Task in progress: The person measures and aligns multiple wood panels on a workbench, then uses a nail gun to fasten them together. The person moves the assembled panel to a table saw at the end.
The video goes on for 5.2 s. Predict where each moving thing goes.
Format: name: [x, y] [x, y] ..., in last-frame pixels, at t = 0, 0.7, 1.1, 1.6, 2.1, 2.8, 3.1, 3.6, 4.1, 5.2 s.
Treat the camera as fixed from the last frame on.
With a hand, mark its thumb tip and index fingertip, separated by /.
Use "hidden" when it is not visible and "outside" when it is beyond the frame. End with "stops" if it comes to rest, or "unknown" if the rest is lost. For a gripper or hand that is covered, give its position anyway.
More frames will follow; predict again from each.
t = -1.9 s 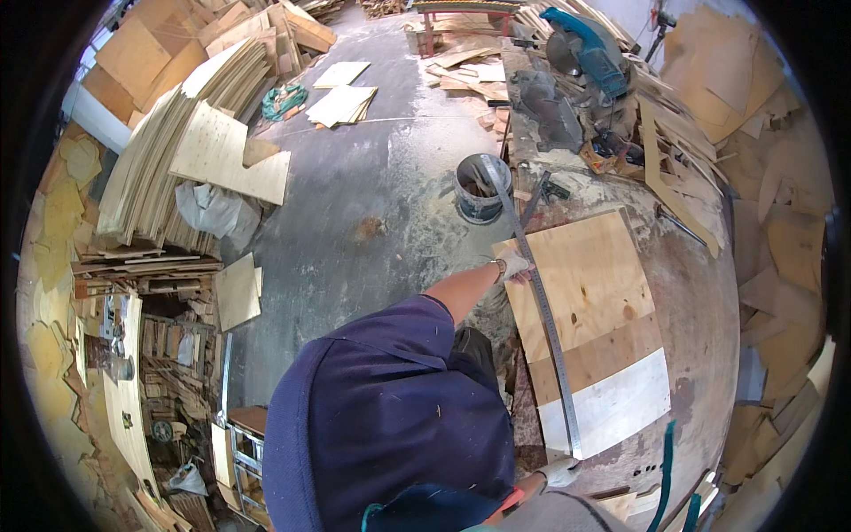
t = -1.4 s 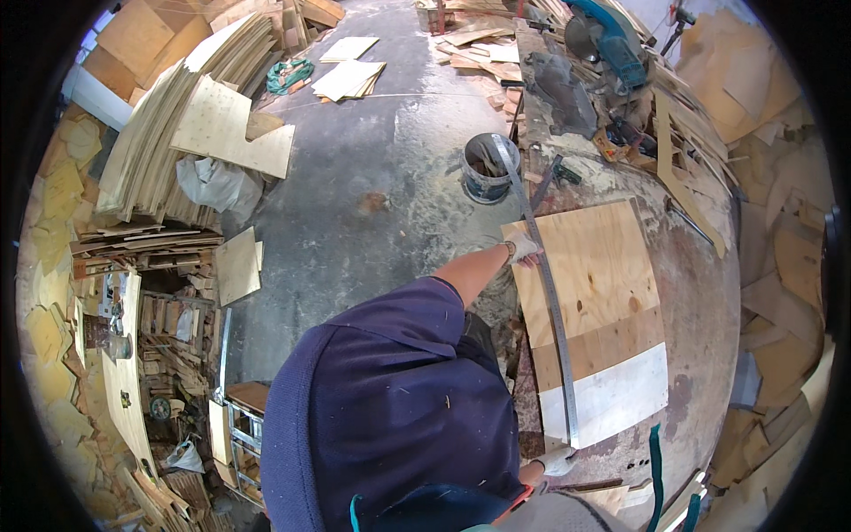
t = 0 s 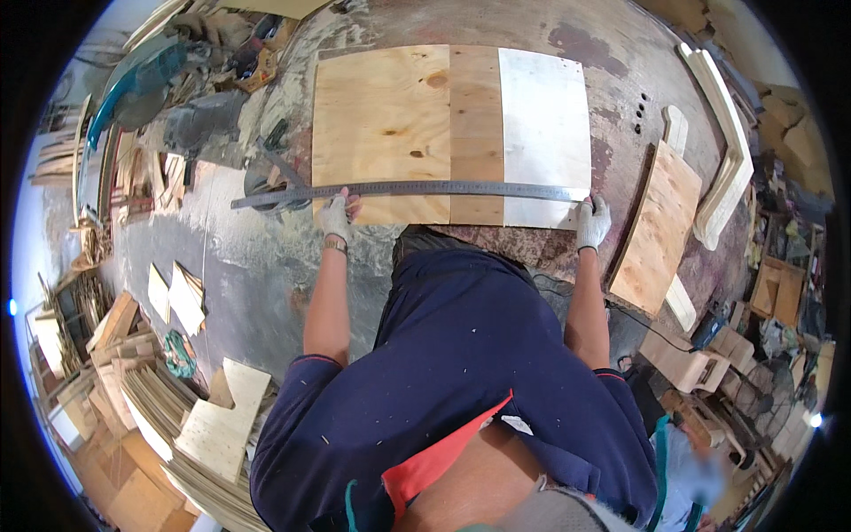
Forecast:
long steel ruler: [406, 188] [405, 193] [355, 197] [348, 198] stops
left hand: [342, 190]/[345, 191] [340, 190]/[346, 197] [289, 205]/[294, 209] [277, 209]/[282, 207] [297, 202]/[300, 203] [294, 206]/[296, 204] [310, 206]/[307, 204] [315, 201]/[313, 205] [317, 201]/[315, 204] [307, 203]/[306, 204]
right hand: [587, 198]/[592, 192] [588, 204]/[595, 204] [504, 216]/[513, 194] [491, 214]/[496, 187] [491, 215]/[496, 188] [490, 224]/[486, 202] [491, 211]/[488, 195] [495, 206]/[497, 191] [493, 203]/[497, 192] [481, 201]/[500, 185]

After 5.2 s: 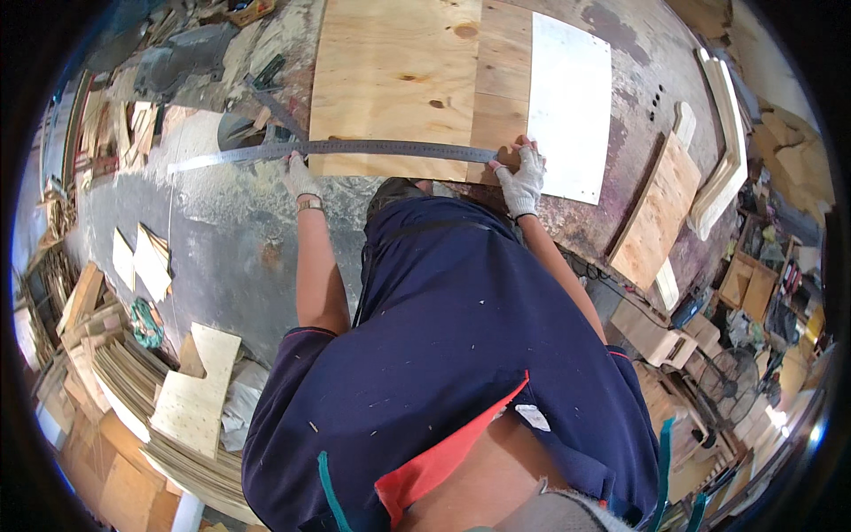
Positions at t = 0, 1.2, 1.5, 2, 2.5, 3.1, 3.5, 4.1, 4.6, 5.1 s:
long steel ruler: [338, 146] [340, 146] [340, 144] [340, 144] [339, 146] [337, 145] [345, 149] [536, 73] [744, 195] [728, 209]
left hand: [293, 151]/[292, 152] [291, 152]/[290, 151] [291, 150]/[289, 148] [293, 150]/[292, 148] [285, 152]/[288, 147] [286, 152]/[290, 150] [276, 156]/[276, 156] [510, 104]/[502, 88] [439, 163]/[453, 169] [443, 164]/[452, 170]
right hand: [492, 162]/[513, 148] [490, 162]/[507, 150] [489, 161]/[507, 149] [490, 161]/[508, 150] [486, 161]/[503, 151] [486, 162]/[503, 152] [492, 171]/[505, 149] [560, 211]/[561, 205] [664, 256]/[658, 265] [657, 256]/[653, 265]

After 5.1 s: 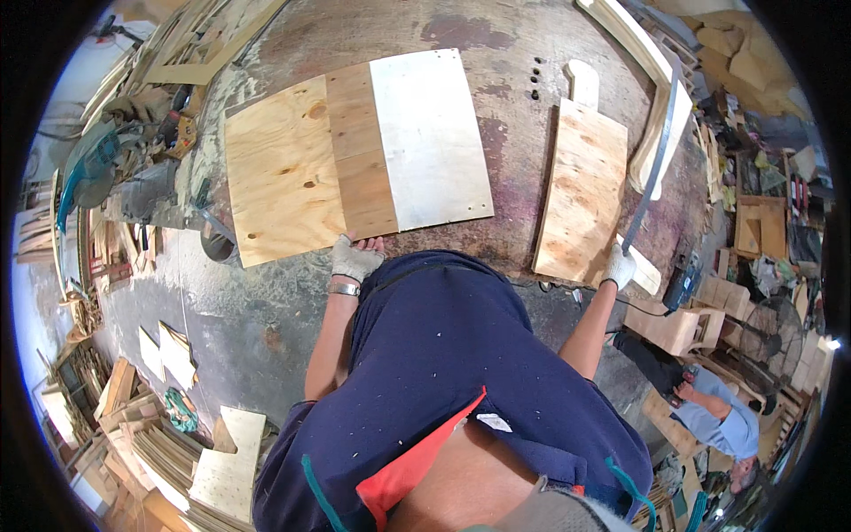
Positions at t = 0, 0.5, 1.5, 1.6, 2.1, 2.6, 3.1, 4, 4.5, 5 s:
long steel ruler: [664, 144] [657, 132] [646, 186] stops
narrow brown plywood strip: [359, 149] [339, 147] [153, 155] [163, 150] stops
large knotty plywood panel: [282, 170] [282, 170] [282, 170] [282, 170] [283, 175] [323, 160] [320, 162] [320, 163] [319, 161] [282, 175]
white panel: [432, 137] [432, 137] [424, 133] [433, 133] [432, 132] [435, 136] [435, 138] [434, 144] [432, 146] [381, 148]
left hand: [348, 230]/[361, 232] [345, 207]/[349, 201] [159, 201]/[160, 193] [165, 193]/[166, 185] [265, 188]/[237, 187] [311, 169]/[276, 162] [382, 204]/[363, 170] [397, 242]/[395, 206] [392, 242]/[392, 208] [346, 245]/[344, 210]
right hand: [614, 237]/[616, 249] [619, 212]/[641, 219] [484, 209]/[504, 208] [491, 212]/[511, 211] [479, 195]/[505, 184] [473, 198]/[499, 176] [471, 164]/[493, 162] [469, 178]/[486, 173] [467, 178]/[485, 163] [434, 182]/[450, 160]

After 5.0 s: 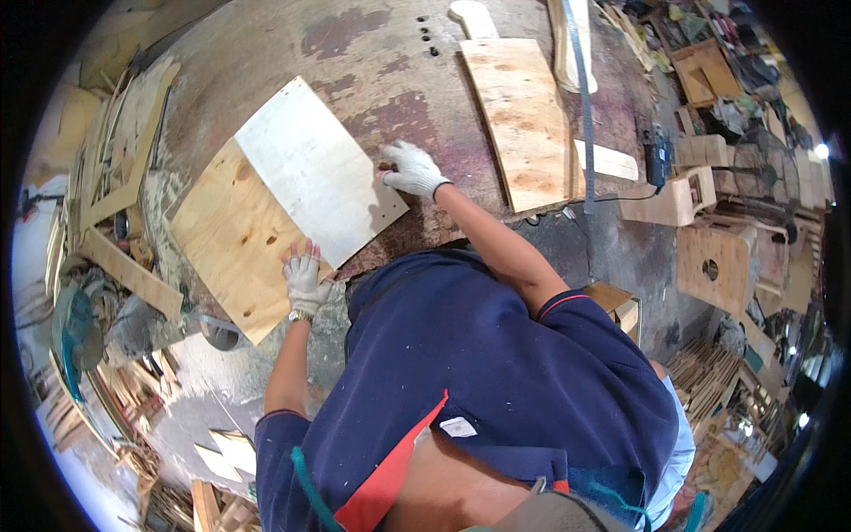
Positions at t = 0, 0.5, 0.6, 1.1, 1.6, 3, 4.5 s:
reddish plywood panel: [521, 122] [519, 121] [519, 119] [504, 114] [417, 104] [403, 125] [389, 114]
right hand: [382, 177]/[387, 150] [546, 148]/[576, 152] [544, 147]/[577, 150] [522, 128]/[561, 129] [437, 106]/[458, 74] [425, 91]/[441, 94] [545, 98]/[574, 91]

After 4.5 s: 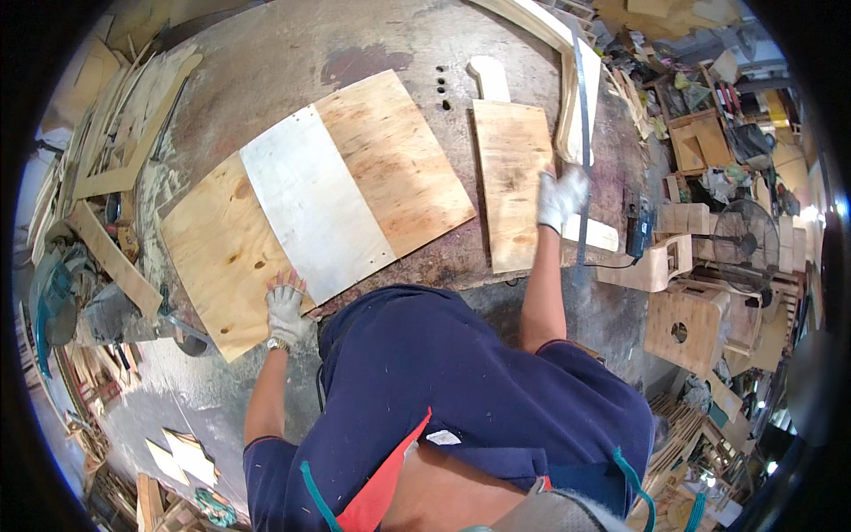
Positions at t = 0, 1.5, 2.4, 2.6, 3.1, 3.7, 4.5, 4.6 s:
long steel ruler: [585, 137] [384, 199] [351, 228] [353, 227] [360, 222] [361, 222] [358, 232] [361, 232]
left hand: [317, 311]/[303, 278] [280, 305]/[278, 297] [210, 320]/[207, 320] [209, 324]/[207, 323] [207, 322]/[204, 320] [208, 323]/[207, 321] stops
right hand: [544, 169]/[573, 164] [425, 154]/[413, 156] [445, 162]/[447, 172] [462, 159]/[457, 170] [467, 158]/[466, 166] [465, 156]/[465, 164] [470, 167]/[469, 173] [469, 168]/[468, 173]

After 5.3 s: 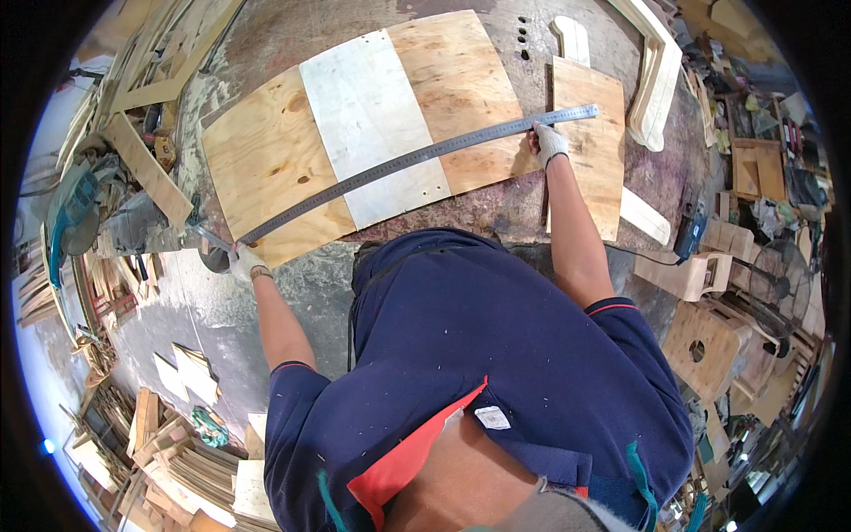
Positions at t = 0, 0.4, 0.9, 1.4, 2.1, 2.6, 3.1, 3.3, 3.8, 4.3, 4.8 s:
left hand: [236, 242]/[235, 242] [239, 243]/[236, 241] [240, 243]/[237, 241] [241, 242]/[239, 242] [224, 222]/[231, 208] [322, 513]/[339, 521] [315, 509]/[335, 525] [323, 519]/[345, 525] [289, 526]/[340, 525] [277, 485]/[351, 459] [411, 220]/[406, 212]

